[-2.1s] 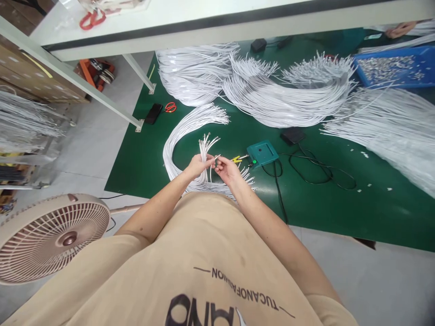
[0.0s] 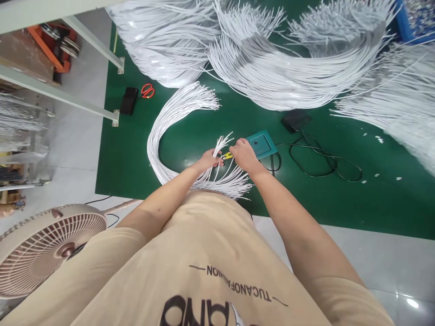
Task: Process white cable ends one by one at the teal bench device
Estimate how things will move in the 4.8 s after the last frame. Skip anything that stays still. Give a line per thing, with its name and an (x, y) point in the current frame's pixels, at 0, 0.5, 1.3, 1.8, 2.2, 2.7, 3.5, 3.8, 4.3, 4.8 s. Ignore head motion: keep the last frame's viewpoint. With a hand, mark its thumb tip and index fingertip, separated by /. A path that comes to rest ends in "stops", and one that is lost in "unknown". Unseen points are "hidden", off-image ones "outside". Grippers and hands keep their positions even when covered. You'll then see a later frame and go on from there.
bunch of white cables: (217, 151) (218, 154) (210, 151) (197, 152) (195, 155) (186, 156) (186, 160) (187, 162) (187, 160) (188, 158)
left hand: (222, 161)/(221, 153) (224, 163)/(221, 157) (220, 159)/(217, 154) (207, 156)/(207, 151) (205, 162)/(204, 156) (200, 163)/(193, 163) (201, 167)/(200, 163) (202, 166)/(202, 167) (202, 166)/(201, 166) (203, 163)/(200, 163)
right hand: (235, 152)/(231, 154) (234, 152)/(231, 152) (233, 149)/(235, 139) (213, 184)/(214, 184) (208, 161)/(207, 162) (200, 163)/(201, 168) (200, 161)/(199, 161) (202, 163)/(199, 156) (200, 162)/(202, 161) (204, 155)/(202, 157)

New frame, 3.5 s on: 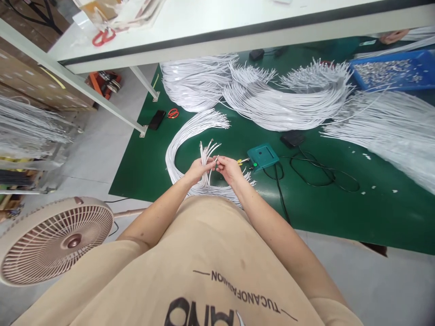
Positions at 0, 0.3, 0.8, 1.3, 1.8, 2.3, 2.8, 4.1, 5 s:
bunch of white cables: (205, 158) (205, 159) (205, 158) (206, 157) (211, 155) (223, 158) (227, 161) (218, 155) (204, 151)
left hand: (217, 163)/(216, 163) (218, 163)/(217, 165) (218, 163)/(216, 165) (219, 161)/(215, 163) (221, 163)/(222, 158) (229, 166)/(228, 161) (233, 169)/(230, 164) (227, 162)/(225, 160) (215, 158)/(212, 157)
right hand: (217, 157)/(216, 159) (219, 160)/(216, 155) (217, 159)/(218, 159) (220, 155)/(217, 157) (222, 161)/(220, 164) (243, 162)/(239, 163) (241, 162)/(239, 164) (220, 172)/(219, 175) (215, 174)/(214, 181)

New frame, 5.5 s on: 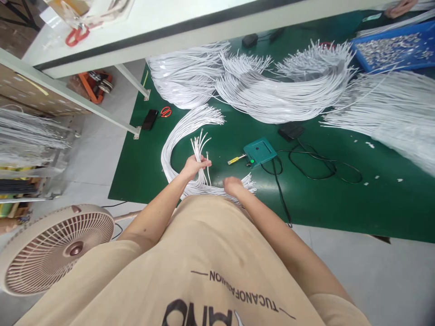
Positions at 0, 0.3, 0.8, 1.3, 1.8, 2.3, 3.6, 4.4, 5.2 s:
bunch of white cables: (198, 153) (201, 155) (200, 156) (200, 155) (200, 156) (199, 158) (213, 156) (219, 159) (223, 160)
left hand: (212, 162)/(202, 161) (214, 167)/(204, 163) (214, 168)/(204, 164) (214, 168)/(204, 163) (214, 167)/(205, 164) (212, 167)/(211, 157) (220, 165)/(220, 159) (227, 166)/(226, 160) (228, 167)/(226, 162)
right hand: (223, 182)/(224, 185) (211, 158)/(212, 162) (211, 157)/(213, 161) (211, 158)/(212, 159) (212, 159)/(212, 158) (210, 159)/(213, 159) (235, 159)/(232, 158) (226, 157)/(225, 160) (237, 158)/(234, 159)

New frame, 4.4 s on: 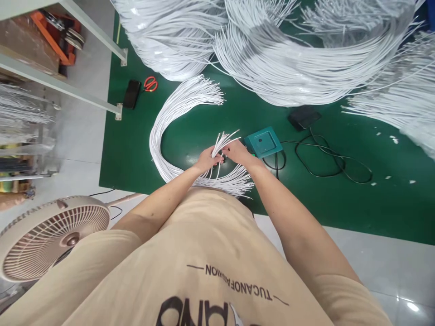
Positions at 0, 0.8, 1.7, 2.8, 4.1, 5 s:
bunch of white cables: (215, 150) (219, 151) (218, 151) (206, 157) (202, 159) (204, 155)
left hand: (224, 159)/(223, 152) (225, 160)/(223, 154) (225, 160)/(222, 155) (217, 162)/(215, 161) (213, 166)/(213, 161) (215, 160)/(213, 160)
right hand: (223, 149)/(222, 151) (236, 150)/(232, 150) (245, 143)/(248, 129) (220, 156)/(217, 163) (213, 155)/(214, 158) (215, 153)/(215, 155)

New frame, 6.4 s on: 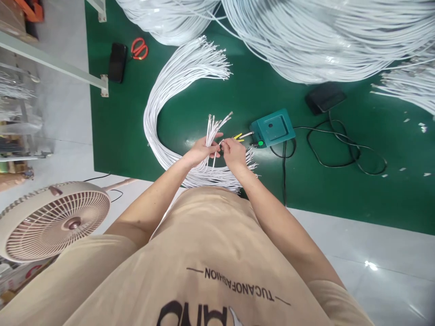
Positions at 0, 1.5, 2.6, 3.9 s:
bunch of white cables: (209, 139) (224, 142) (213, 135) (204, 143)
left hand: (222, 148)/(222, 136) (231, 148)/(230, 146) (226, 142)/(223, 146) (221, 151)/(216, 149)
right hand: (224, 142)/(220, 147) (239, 137)/(239, 141) (217, 166)/(216, 165) (219, 152)/(218, 151)

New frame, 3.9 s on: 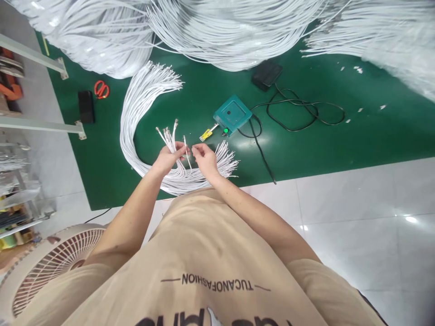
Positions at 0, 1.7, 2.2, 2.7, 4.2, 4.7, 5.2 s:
bunch of white cables: (173, 147) (174, 146) (174, 146) (176, 145) (196, 139) (196, 140) (181, 139)
left hand: (189, 148)/(188, 149) (190, 148)/(189, 151) (189, 147)/(188, 153) (187, 147)/(187, 148) (203, 144)/(202, 140) (205, 143)/(202, 141) (193, 140)/(192, 141)

